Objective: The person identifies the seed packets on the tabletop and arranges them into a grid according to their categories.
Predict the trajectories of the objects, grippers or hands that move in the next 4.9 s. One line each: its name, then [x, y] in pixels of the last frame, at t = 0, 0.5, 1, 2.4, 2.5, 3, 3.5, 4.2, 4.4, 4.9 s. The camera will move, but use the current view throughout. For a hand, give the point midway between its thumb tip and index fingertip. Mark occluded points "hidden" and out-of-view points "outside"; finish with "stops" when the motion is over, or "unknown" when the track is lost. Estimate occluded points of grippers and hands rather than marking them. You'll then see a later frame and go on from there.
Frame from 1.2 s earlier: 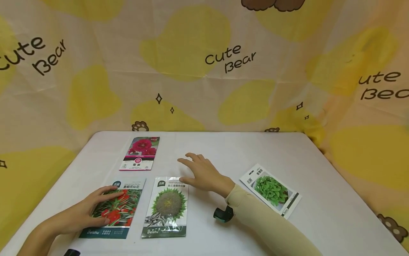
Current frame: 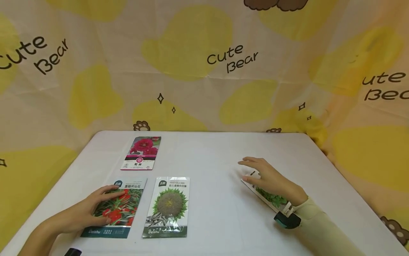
white seed packet with green leafy herb picture: [271, 191] [271, 191] [272, 192] [258, 182] [256, 181] [249, 176] [244, 173] [238, 169] [236, 169] [232, 166]
right hand: [239, 172] [261, 184] [264, 189] [252, 179] [251, 178] [244, 174] [239, 171] [234, 168] [232, 167] [227, 165]

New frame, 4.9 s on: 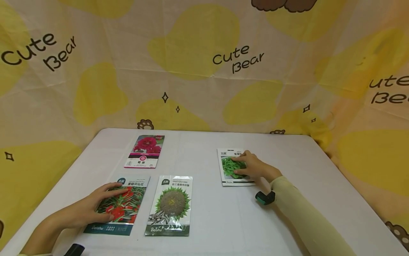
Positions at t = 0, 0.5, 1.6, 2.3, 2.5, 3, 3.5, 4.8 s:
white seed packet with green leafy herb picture: [235, 166] [230, 163] [216, 158] [209, 156] [207, 156] [200, 154] [194, 153] [186, 152]
right hand: [230, 165] [225, 162] [211, 157] [204, 155] [202, 155] [196, 154] [190, 152] [182, 150]

